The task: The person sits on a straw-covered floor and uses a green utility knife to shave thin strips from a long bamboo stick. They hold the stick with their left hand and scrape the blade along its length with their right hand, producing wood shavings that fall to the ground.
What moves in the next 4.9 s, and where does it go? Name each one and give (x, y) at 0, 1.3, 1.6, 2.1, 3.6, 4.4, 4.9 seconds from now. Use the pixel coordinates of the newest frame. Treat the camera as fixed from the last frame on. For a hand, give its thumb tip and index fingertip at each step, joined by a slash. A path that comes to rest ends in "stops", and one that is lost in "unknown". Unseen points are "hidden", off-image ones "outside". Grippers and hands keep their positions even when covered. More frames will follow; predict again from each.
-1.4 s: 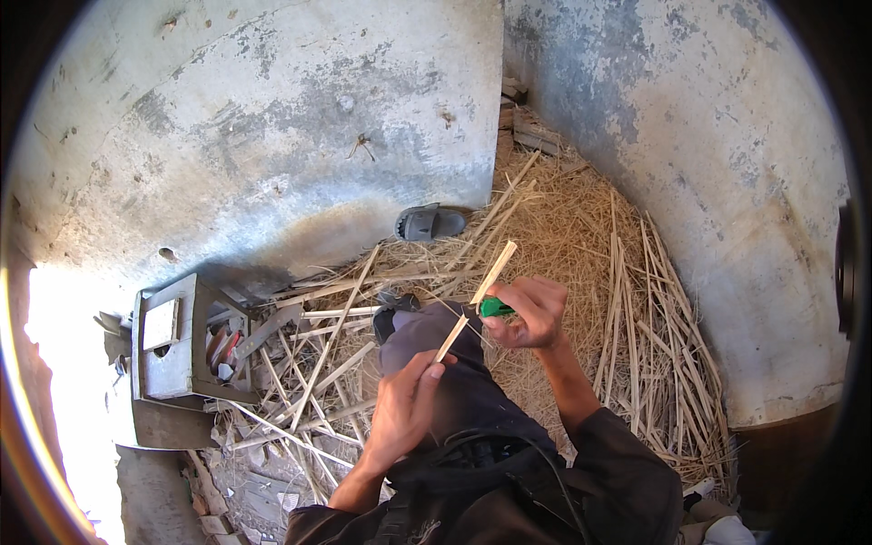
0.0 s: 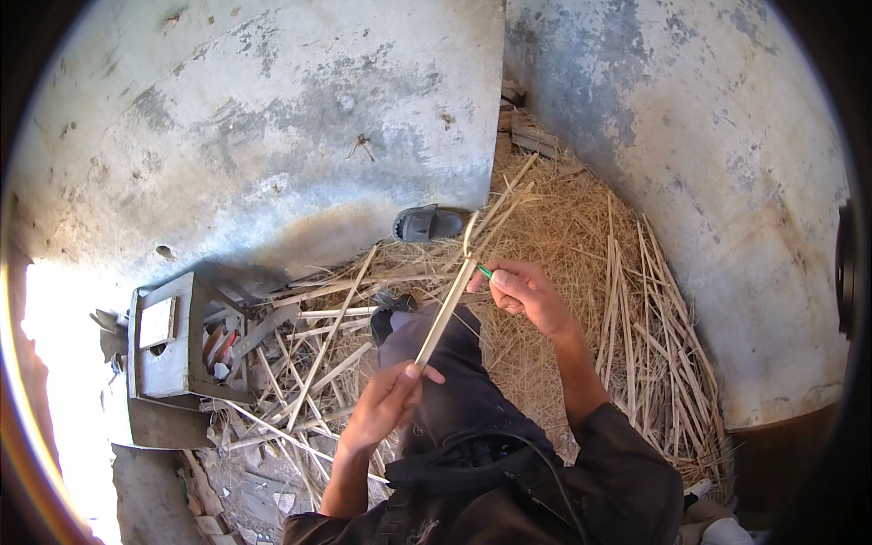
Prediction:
green utility knife: (486, 272) (463, 325) (462, 324) (470, 308) (477, 317) (510, 276) (512, 285)
narrow pale bamboo strip: (435, 337) (431, 319) (430, 319) (426, 327) (439, 336) (405, 349) (328, 285)
left hand: (413, 364)/(434, 375) (423, 351)/(434, 335) (422, 349)/(432, 338) (420, 354)/(426, 349) (433, 357)/(431, 332) (401, 362)/(400, 334) (418, 308)/(430, 297)
right hand: (493, 273)/(474, 285) (456, 338)/(454, 306) (454, 336)/(455, 303) (468, 310)/(471, 280) (464, 325)/(472, 294) (491, 283)/(487, 270) (484, 295)/(490, 274)

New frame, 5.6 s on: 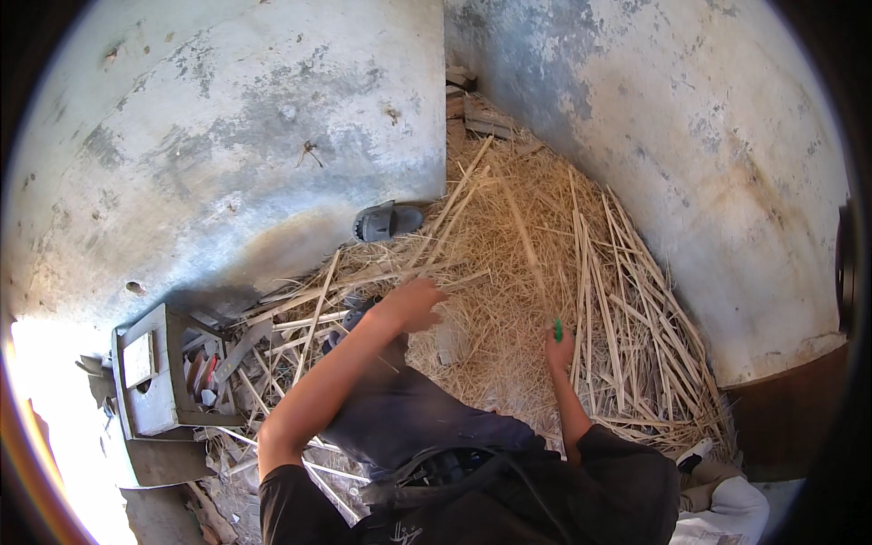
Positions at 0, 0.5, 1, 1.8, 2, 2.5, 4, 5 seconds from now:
green utility knife: (557, 331) (597, 357) (528, 352) (453, 288) (439, 284) (433, 295) (560, 257) (511, 241)
wide brown bamboo strip: hidden (389, 302) (389, 302) (389, 302) (389, 302) (376, 310) (387, 259) (400, 213)
left hand: (438, 321)/(445, 297) (400, 284)/(399, 270) (342, 385)/(325, 384) (315, 378)/(314, 379) (289, 364)/(289, 360) (432, 395)/(432, 377) (323, 308)/(298, 262) (325, 364)/(333, 383)
right hand: (547, 328)/(552, 327) (588, 360)/(600, 357) (523, 357)/(530, 349) (452, 295)/(458, 292) (442, 294)/(445, 286) (434, 304)/(436, 294) (538, 237)/(540, 232) (480, 240)/(471, 226)

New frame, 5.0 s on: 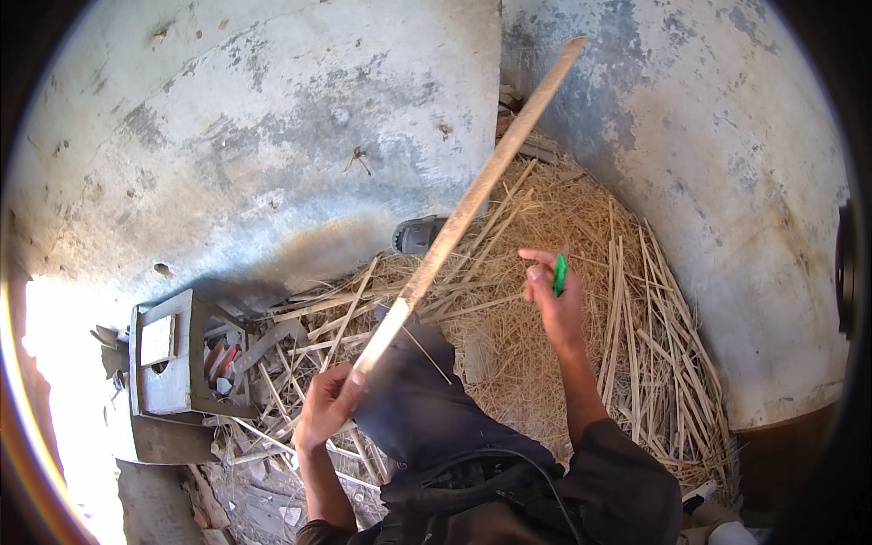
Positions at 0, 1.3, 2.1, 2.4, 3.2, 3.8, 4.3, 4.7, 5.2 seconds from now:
green utility knife: (560, 272) (541, 272) (517, 300) (539, 285) (514, 317) (539, 279) (500, 335) (492, 344) (492, 341)
wide brown bamboo strip: (452, 232) (475, 292) (483, 294) (479, 288) (488, 326) (484, 300) (480, 292) stops
left hand: (361, 374)/(364, 393) (382, 386)/(372, 373) (429, 386)/(427, 365) (422, 373)/(430, 356) (447, 385)/(436, 359) (438, 376)/(418, 361) (445, 366)/(424, 350) (451, 370)/(435, 352) (449, 372)/(441, 356)
right hand: (531, 269)/(522, 253) (502, 285)/(491, 244) (470, 318)/(455, 296) (504, 309)/(486, 285) (526, 276)/(544, 278) (523, 274)/(501, 263) (481, 349)/(488, 324) (474, 362)/(478, 328) (471, 357)/(477, 324)

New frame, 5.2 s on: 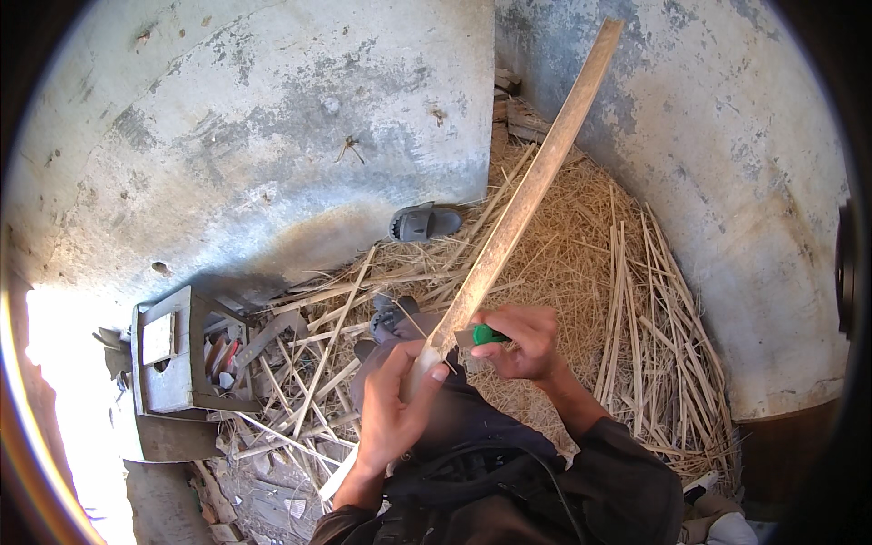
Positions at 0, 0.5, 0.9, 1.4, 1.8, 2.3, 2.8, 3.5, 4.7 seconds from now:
green utility knife: (486, 335) (482, 338) (478, 336) (533, 280) (501, 312) (498, 318) (489, 323) (497, 306) (506, 298)
wide brown bamboo strip: (478, 283) (477, 287) (472, 286) (477, 313) (477, 300) (477, 298) (468, 301) (465, 300) (469, 283)
left hand: (442, 367)/(434, 350) (437, 373)/(435, 362) (433, 372)/(431, 362) (445, 392)/(433, 380) (458, 372)/(438, 351) (451, 366)/(444, 348) (442, 375)/(436, 358) (432, 388)/(426, 372) (443, 381)/(426, 357)
right hand: (465, 352)/(471, 317) (465, 354)/(473, 319) (462, 352)/(470, 317) (516, 287)/(521, 269) (482, 325)/(493, 299) (480, 333)/(490, 297) (473, 337)/(482, 300) (496, 304)/(501, 277) (485, 312)/(491, 281)

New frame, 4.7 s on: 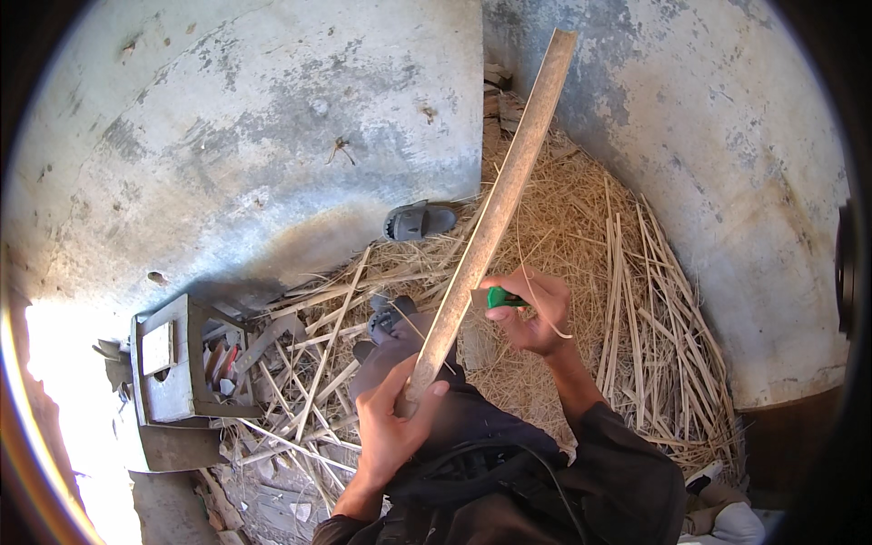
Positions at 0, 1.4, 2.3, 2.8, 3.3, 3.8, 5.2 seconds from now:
green utility knife: (501, 297) (565, 181) (547, 248) (540, 234) (538, 239) (535, 239) (473, 326)
wide brown bamboo strip: (463, 283) (464, 324) (431, 308) (454, 300) (447, 301) (451, 301) (448, 278)
left hand: (441, 383)/(423, 359) (428, 421)/(421, 404) (412, 412)/(404, 397) (437, 388)/(426, 367) (434, 373)/(427, 353) (433, 375)/(432, 357) (434, 365)/(430, 346)
right hand: (481, 313)/(485, 281) (554, 184)/(551, 175) (537, 259)/(547, 248) (529, 243)/(539, 218) (526, 245)/(526, 225) (507, 242)/(495, 224) (461, 336)/(464, 311)

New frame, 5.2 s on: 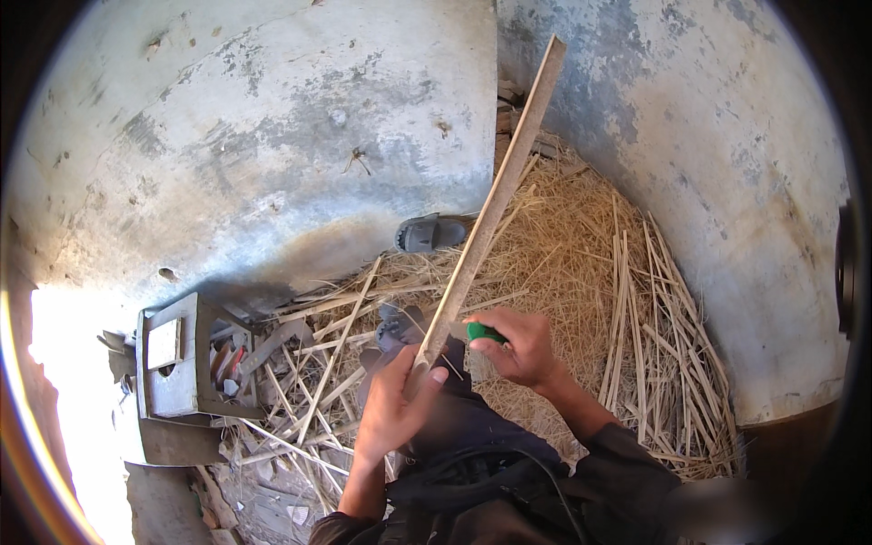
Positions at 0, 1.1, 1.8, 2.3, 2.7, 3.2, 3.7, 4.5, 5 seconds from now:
green utility knife: (481, 332) (467, 351) (553, 255) (474, 342) (476, 340) (476, 341) (562, 245) (528, 285) (564, 281)
wide brown bamboo strip: (458, 286) (457, 283) (471, 310) (466, 291) (465, 290) (464, 296) (470, 328) (469, 305) (445, 295)
left hand: (442, 369)/(439, 351) (429, 369)/(435, 367) (434, 396)/(429, 408) (438, 378)/(425, 387) (435, 377)/(427, 389) (432, 382)/(426, 392) (433, 412)/(423, 416) (444, 386)/(433, 395) (433, 379)/(428, 392)
right hand: (469, 341)/(473, 318) (452, 364)/(457, 333) (550, 262)/(540, 258) (457, 357)/(467, 332) (459, 355)/(473, 328) (463, 351)/(475, 325) (563, 250)/(549, 250) (497, 288)/(491, 282) (528, 281)/(525, 270)

